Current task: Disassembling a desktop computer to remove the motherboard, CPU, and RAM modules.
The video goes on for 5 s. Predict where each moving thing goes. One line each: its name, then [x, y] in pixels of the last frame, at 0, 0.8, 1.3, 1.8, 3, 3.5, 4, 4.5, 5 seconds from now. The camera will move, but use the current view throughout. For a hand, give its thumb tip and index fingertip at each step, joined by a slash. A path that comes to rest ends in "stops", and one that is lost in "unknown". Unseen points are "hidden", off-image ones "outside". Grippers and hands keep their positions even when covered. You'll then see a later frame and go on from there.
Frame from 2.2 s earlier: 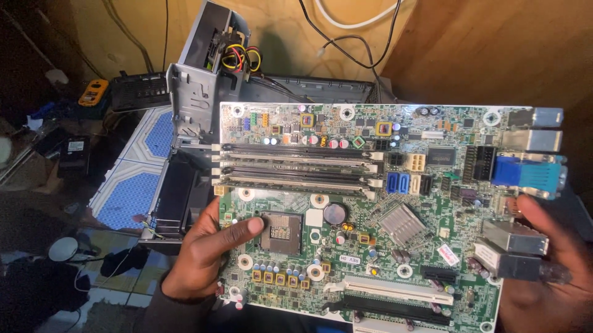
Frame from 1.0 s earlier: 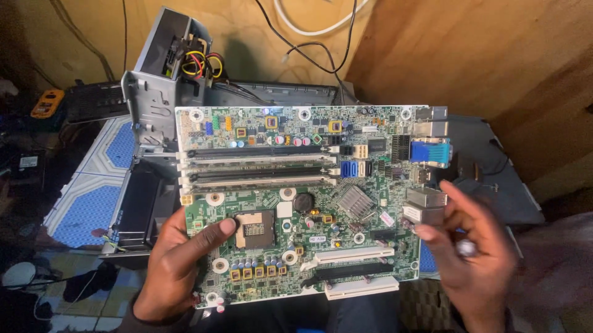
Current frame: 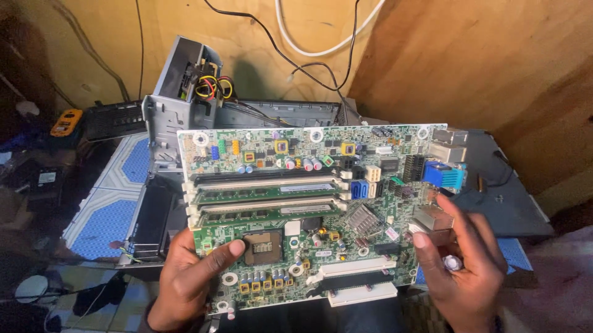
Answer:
green motherboard: [310, 213] [337, 221] [333, 219] [347, 220] [337, 227] [323, 220] [296, 215] [298, 225] [301, 235]
small screwdriver with silver cap: [452, 264] hidden hidden hidden [470, 259] [418, 252] hidden hidden hidden
left hand: [236, 245]/[250, 225] [261, 265]/[267, 239] [269, 273]/[276, 257] [281, 287]/[286, 248] [260, 262]/[269, 230] [263, 258]/[268, 232] [225, 226]/[235, 210] [231, 219]/[237, 204] [221, 219]/[222, 205]
right hand: [417, 233]/[438, 199] [375, 230]/[351, 216] [332, 232]/[330, 218] [291, 260]/[278, 238] [424, 220]/[429, 208] [376, 213]/[381, 190] [418, 198]/[411, 188] [388, 211]/[383, 210] [390, 222]/[385, 217]

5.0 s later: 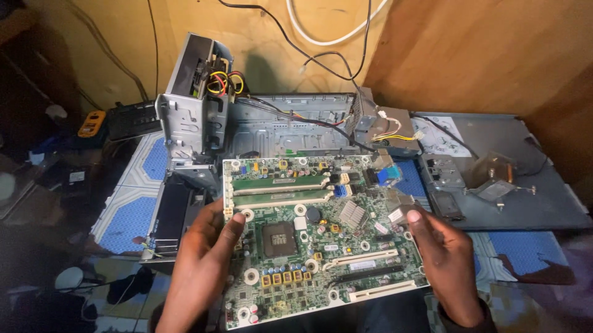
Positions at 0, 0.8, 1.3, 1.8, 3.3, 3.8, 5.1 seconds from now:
left hand: [240, 218]/[239, 203] [220, 210]/[223, 195] [218, 204]/[228, 205] [224, 204]/[229, 204] [217, 200]/[226, 202] [219, 204]/[225, 224] [270, 219]/[270, 201]
right hand: [412, 217]/[407, 211] [411, 225]/[413, 215] [403, 225]/[409, 210] [333, 231]/[332, 202] [336, 233]/[336, 205] [337, 233]/[335, 205] [332, 230]/[330, 200]

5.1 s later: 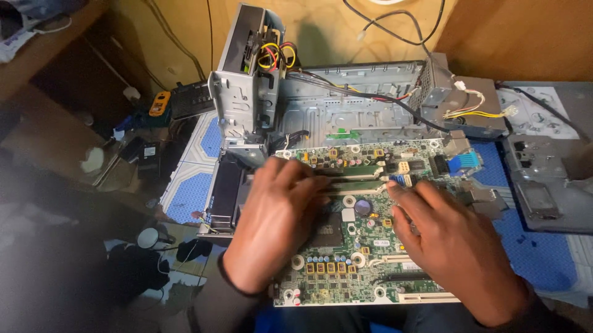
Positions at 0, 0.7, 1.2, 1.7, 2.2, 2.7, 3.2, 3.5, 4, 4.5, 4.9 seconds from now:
green RAM stick with white label: [345, 186] [342, 176] [323, 170] [321, 183] [321, 192] [324, 188] [318, 186] [320, 201] [327, 209] [333, 208] [343, 204]
small screwdriver with silver cap: hidden hidden hidden hidden hidden hidden hidden hidden hidden [425, 251] [439, 227]
left hand: [324, 202]/[324, 182] [319, 190]/[327, 173] [306, 177]/[319, 166] [308, 192]/[329, 174] [306, 202]/[339, 182] [300, 198]/[331, 188] [304, 206]/[329, 180] [311, 221]/[322, 170] [323, 235]/[329, 188] [322, 231]/[328, 189] [317, 219]/[331, 189]
right hand: [392, 216]/[391, 183] [398, 217]/[394, 184] [393, 218]/[394, 186] [392, 219]/[391, 185] [393, 219]/[391, 184] [393, 218]/[393, 188] [394, 220]/[395, 188] [394, 220]/[395, 190] [397, 222]/[396, 193] [379, 250]/[377, 225] [393, 224]/[390, 212]

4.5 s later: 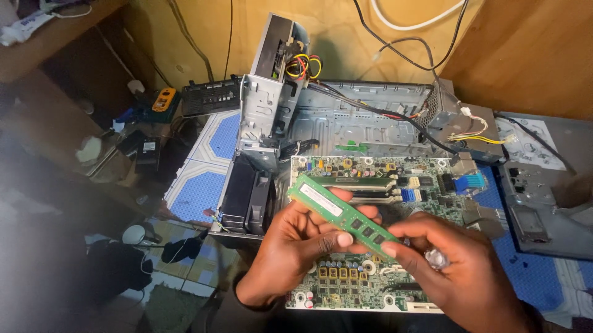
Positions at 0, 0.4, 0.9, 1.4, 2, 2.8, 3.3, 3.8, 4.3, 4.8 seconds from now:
green RAM stick with white label: [345, 215] [352, 212] [366, 209] [372, 205] [373, 203] [364, 201] [367, 200] [368, 201] [370, 203] [373, 209]
small screwdriver with silver cap: [435, 260] [448, 238] [459, 220] [475, 216] [497, 209] [544, 240] hidden hidden hidden hidden
left hand: [343, 234]/[350, 194] [336, 222]/[350, 195] [329, 213]/[348, 195] [330, 212]/[347, 189] [330, 212]/[346, 190] [327, 210]/[340, 195] [327, 209]/[340, 194] [327, 210]/[340, 191] [328, 212]/[342, 192] [333, 219]/[341, 183]
right hand: [391, 257]/[390, 233] [404, 233]/[401, 222] [424, 212]/[417, 205] [433, 210]/[421, 193] [480, 215]/[472, 181] [524, 228]/[528, 223] [502, 236]/[500, 225] [502, 224]/[507, 217] [543, 215]/[546, 203] [419, 240]/[426, 189]

